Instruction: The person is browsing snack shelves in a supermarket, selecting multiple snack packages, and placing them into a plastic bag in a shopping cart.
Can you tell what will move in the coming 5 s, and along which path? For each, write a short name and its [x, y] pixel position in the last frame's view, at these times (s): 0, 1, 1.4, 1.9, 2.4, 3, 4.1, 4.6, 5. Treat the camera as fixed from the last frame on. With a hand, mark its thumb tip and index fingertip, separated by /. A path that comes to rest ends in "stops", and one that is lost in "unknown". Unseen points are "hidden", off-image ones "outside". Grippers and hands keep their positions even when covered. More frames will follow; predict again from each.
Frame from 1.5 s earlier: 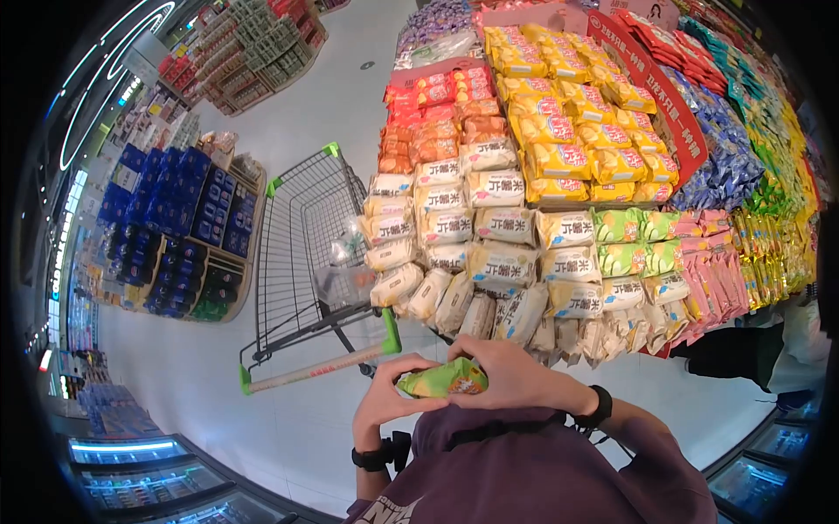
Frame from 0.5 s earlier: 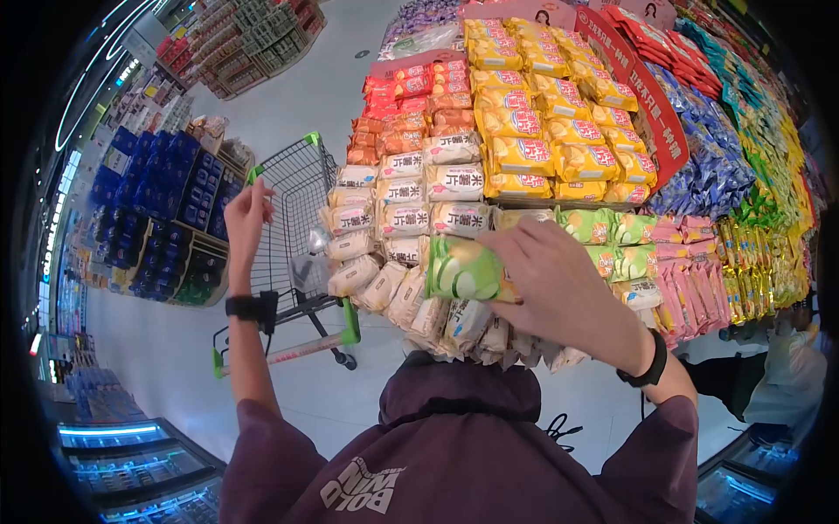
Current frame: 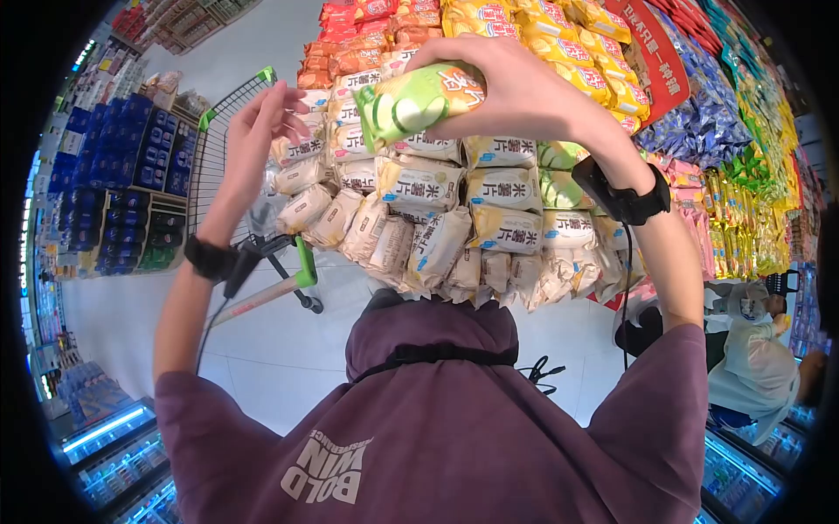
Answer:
green snack packet: [419, 102] [388, 181] [399, 232] [355, 298] [404, 299] [539, 228] [624, 173] [637, 159] [636, 152]
left hand: [280, 86]/[303, 98] [367, 196]/[354, 165] [403, 257]/[381, 215] [346, 325]/[332, 286] [394, 330]/[374, 297] [542, 247]/[514, 222] [614, 210]/[596, 159] [621, 175]/[632, 141] [624, 167]/[627, 138]
right hand: [439, 128]/[419, 72] [415, 197]/[384, 149] [436, 238]/[393, 184] [576, 226]/[574, 210] [576, 248]/[570, 214] [580, 247]/[586, 220] [642, 193]/[646, 164] [646, 172]/[646, 146] [644, 171]/[647, 145]

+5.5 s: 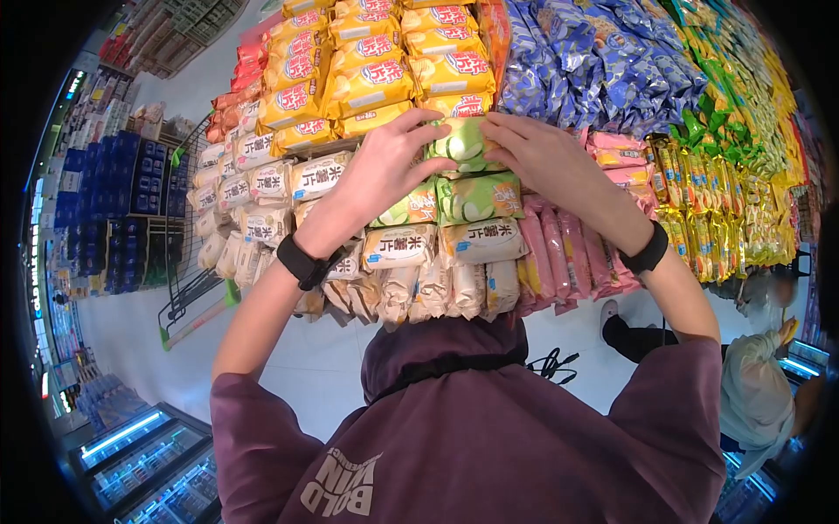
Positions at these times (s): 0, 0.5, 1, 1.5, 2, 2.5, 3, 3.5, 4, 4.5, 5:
green snack packet: [464, 141] [463, 144] [463, 142] [463, 143] [463, 143] [457, 149] [458, 156] [465, 165] [464, 163] [459, 166] [354, 192]
left hand: [447, 163]/[443, 134] [439, 164]/[443, 137] [442, 164]/[443, 142] [444, 160]/[446, 126] [445, 161]/[448, 125] [440, 170]/[442, 126] [440, 179]/[444, 129] [445, 194]/[446, 141] [443, 189]/[442, 143] [439, 191]/[433, 134] [290, 329]/[281, 312]
right hand: [495, 157]/[488, 125] [492, 162]/[478, 129] [497, 160]/[488, 135] [512, 158]/[479, 131] [513, 155]/[479, 129] [503, 159]/[477, 135] [487, 172]/[465, 138] [488, 183]/[470, 142] [496, 182]/[477, 146] [495, 186]/[473, 144] [388, 247]/[348, 228]

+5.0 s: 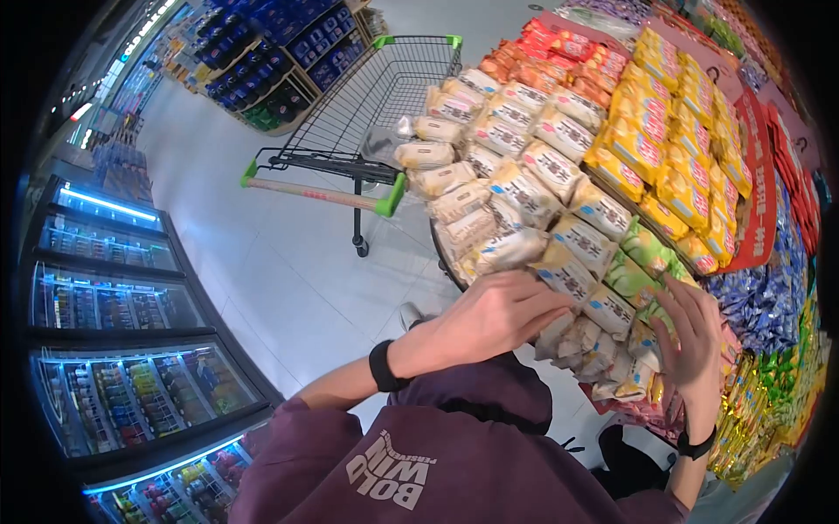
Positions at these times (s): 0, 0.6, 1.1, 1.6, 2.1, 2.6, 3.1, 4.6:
orange snack packet: hidden hidden [364, 134] [406, 156] [404, 152] [365, 133] [288, 119] [407, 170]
left hand: [547, 319]/[561, 302] [296, 304]/[304, 292] [273, 168]/[279, 159] [301, 155]/[308, 140] [297, 148]/[312, 141] [298, 148]/[306, 140] [305, 154]/[308, 142] [414, 196]/[419, 170]
right hand: [659, 323]/[663, 295] [298, 188]/[297, 178] [357, 112]/[357, 113] [391, 162]/[398, 155] [399, 140]/[405, 147] [357, 123]/[367, 121] [288, 110]/[301, 109] [418, 130]/[438, 132]

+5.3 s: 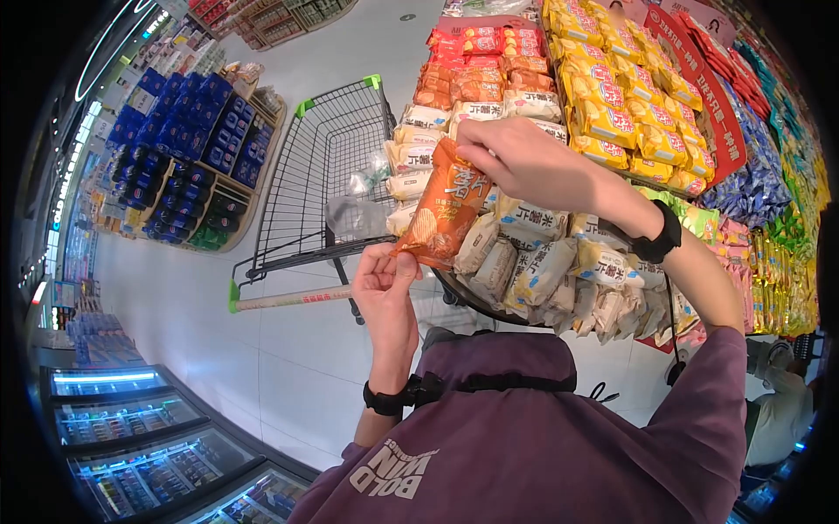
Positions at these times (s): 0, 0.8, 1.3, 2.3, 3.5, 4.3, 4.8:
orange snack packet: [446, 206] [440, 210] [433, 220] [450, 224] [444, 214] [442, 206] [434, 200]
left hand: [405, 251]/[401, 250] [414, 254]/[406, 237] [407, 265]/[397, 248] [420, 265]/[414, 249] [389, 260]/[395, 255] [409, 250]/[413, 238] [406, 250]/[409, 242]
right hand: [461, 152]/[479, 152] [471, 161]/[485, 169] [472, 183]/[487, 192] [459, 162]/[473, 171] [466, 152]/[473, 153] [468, 147]/[474, 166] [478, 154]/[487, 159]

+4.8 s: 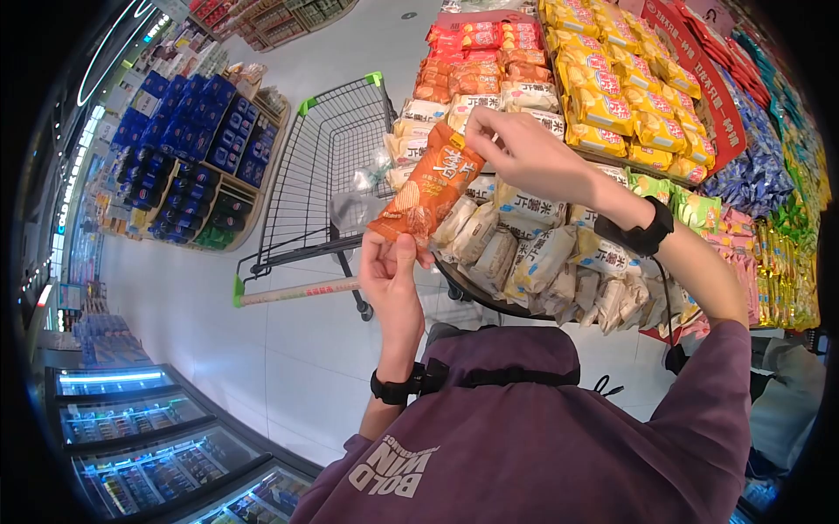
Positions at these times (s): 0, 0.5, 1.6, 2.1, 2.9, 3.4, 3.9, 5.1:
orange snack packet: [429, 186] [429, 189] [426, 213] [428, 194] [464, 219] [484, 230] [480, 231] [468, 215]
left hand: [402, 236]/[406, 228] [403, 234]/[402, 214] [365, 246]/[365, 243] [396, 241]/[395, 247] [451, 225]/[470, 209] [481, 235]/[486, 214] [444, 215]/[506, 218] [468, 245]/[427, 201]
right hand: [471, 140]/[481, 145] [462, 139]/[473, 148] [487, 181]/[475, 170] [467, 149]/[483, 162] [453, 155]/[459, 154] [486, 171]/[499, 177] [485, 163]/[504, 176] [490, 228]/[470, 191]

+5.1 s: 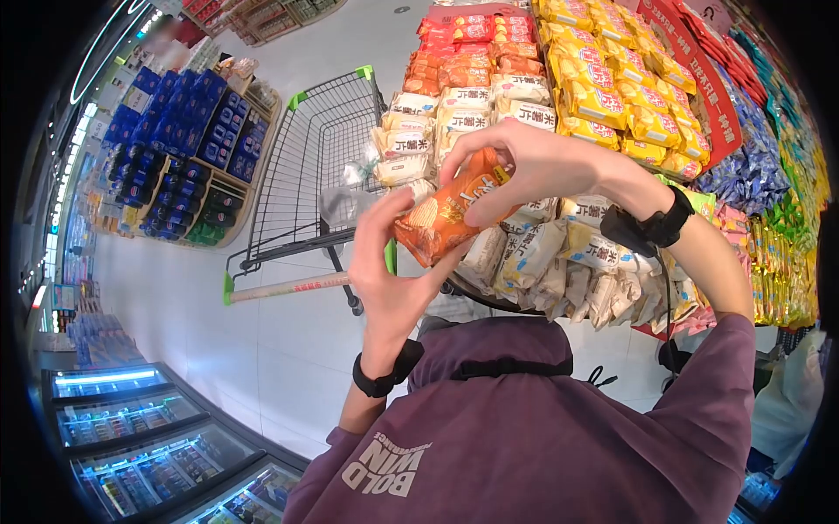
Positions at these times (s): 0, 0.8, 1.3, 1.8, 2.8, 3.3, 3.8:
orange snack packet: [454, 210] [428, 241] [397, 124] [423, 18] [430, 49] [431, 45] [455, 35]
left hand: [454, 240]/[412, 195] [451, 255]/[421, 215] [379, 170]/[376, 154] [329, 155]/[331, 155] [419, 41]/[415, 41] [415, 37]/[415, 35] [437, 31]/[439, 28]
right hand: [476, 222]/[457, 184] [476, 237]/[450, 212] [437, 126]/[426, 107] [450, 25]/[443, 12] [441, 61]/[434, 45] [438, 54]/[442, 42] [465, 40]/[457, 24]

